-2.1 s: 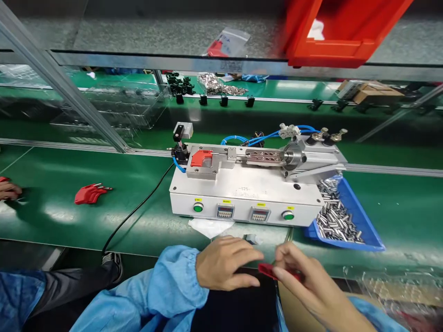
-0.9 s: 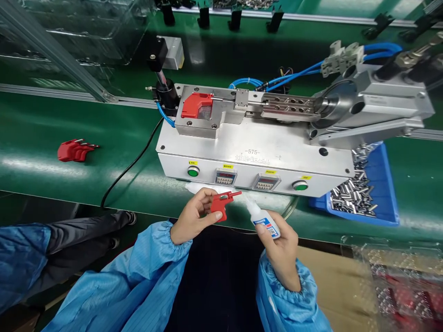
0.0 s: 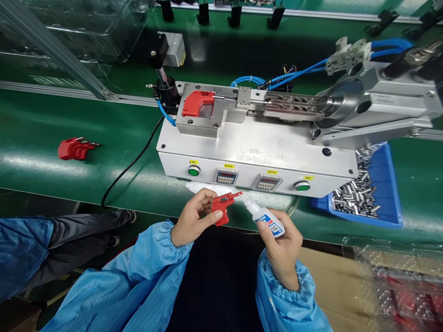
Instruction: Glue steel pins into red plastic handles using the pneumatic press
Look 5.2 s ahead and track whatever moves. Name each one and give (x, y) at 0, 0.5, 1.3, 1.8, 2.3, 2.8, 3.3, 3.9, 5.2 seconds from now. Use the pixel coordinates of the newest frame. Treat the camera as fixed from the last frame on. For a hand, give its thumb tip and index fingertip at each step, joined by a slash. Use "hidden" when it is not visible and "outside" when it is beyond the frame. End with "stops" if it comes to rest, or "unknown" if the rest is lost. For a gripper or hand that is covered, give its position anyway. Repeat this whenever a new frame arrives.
red plastic handle: (221, 207) (220, 210) (221, 208) (221, 208) (222, 212) (206, 205) (203, 207) (205, 207) (203, 201)
white glue bottle: (267, 220) (268, 223) (266, 225) (277, 224) (267, 223) (258, 210) (254, 204) stops
steel pin: hidden hidden hidden hidden hidden hidden hidden (390, 180) (228, 89)
left hand: (225, 210)/(218, 202) (224, 212)/(219, 205) (222, 214)/(219, 207) (222, 212)/(218, 206) (223, 213)/(221, 207) (210, 206)/(205, 197) (205, 206)/(204, 195) (207, 206)/(210, 197) (205, 202)/(210, 194)
right hand: (256, 215)/(256, 214) (256, 217)/(256, 216) (256, 219)/(256, 217) (264, 219)/(263, 217) (257, 218)/(257, 214) (254, 212)/(255, 206) (344, 200)/(339, 198) (390, 184)/(383, 177) (236, 88)/(227, 90)

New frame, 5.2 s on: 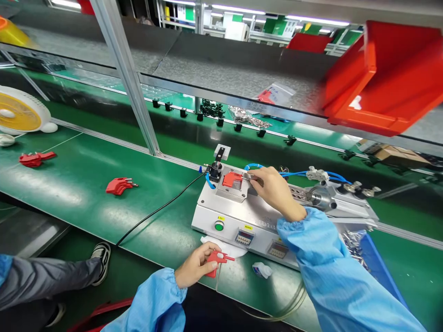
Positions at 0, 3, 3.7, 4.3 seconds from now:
red plastic handle: (214, 261) (207, 246) (239, 181) (235, 186)
red plastic handle with steel pin: (232, 180) (278, 253) (292, 248) (275, 225)
left hand: (218, 263)/(220, 254) (214, 247)/(218, 236) (236, 181)/(234, 182) (232, 197)/(233, 186)
right hand: (253, 179)/(246, 177) (293, 257)/(287, 252) (307, 249)/(300, 246) (328, 256)/(320, 253)

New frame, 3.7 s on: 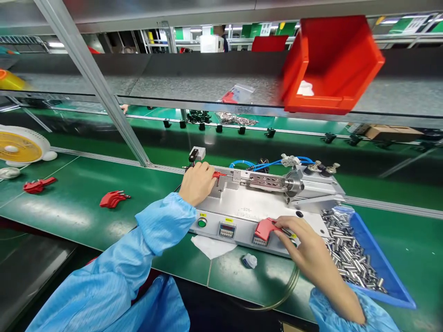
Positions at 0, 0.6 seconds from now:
red plastic handle with steel pin: (265, 229) (252, 211)
left hand: (212, 176)/(212, 177) (208, 190)/(210, 181)
right hand: (276, 227)/(273, 226) (299, 232)/(294, 231)

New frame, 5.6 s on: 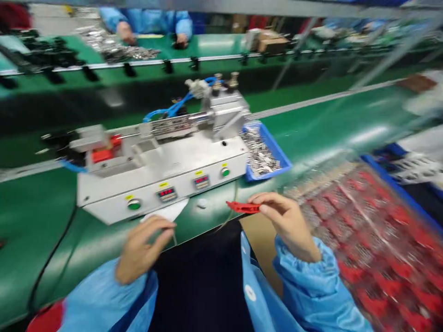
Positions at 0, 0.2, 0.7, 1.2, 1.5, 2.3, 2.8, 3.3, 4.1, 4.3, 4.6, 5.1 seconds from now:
red plastic handle: (244, 207) (179, 215) (155, 223) (163, 220) (166, 221) (167, 222) (166, 221) (166, 222) (167, 229) (168, 229) (162, 230) (168, 222)
white glue bottle: (201, 204) (201, 204) (199, 199) (212, 199) (212, 203) (212, 203) (212, 203) (213, 203) (209, 203) stops
left hand: (187, 229)/(188, 220) (173, 222)/(183, 220) (155, 217)/(162, 220) (163, 215)/(171, 216) (167, 217)/(174, 215) (168, 217)/(175, 214) (168, 218)/(174, 216) (168, 217)/(175, 216) (167, 224)/(171, 220) (168, 225)/(173, 224) (163, 227)/(167, 221) (166, 218)/(174, 218)
right hand: (260, 205)/(257, 205) (186, 225)/(178, 223) (197, 201)/(200, 194) (207, 197)/(206, 198) (203, 201)/(206, 202) (202, 201)/(205, 202) (202, 201)/(205, 202) (206, 200)/(207, 200) (227, 193)/(223, 190) (252, 162)/(246, 162) (243, 158)/(247, 159) (250, 140)/(249, 139)

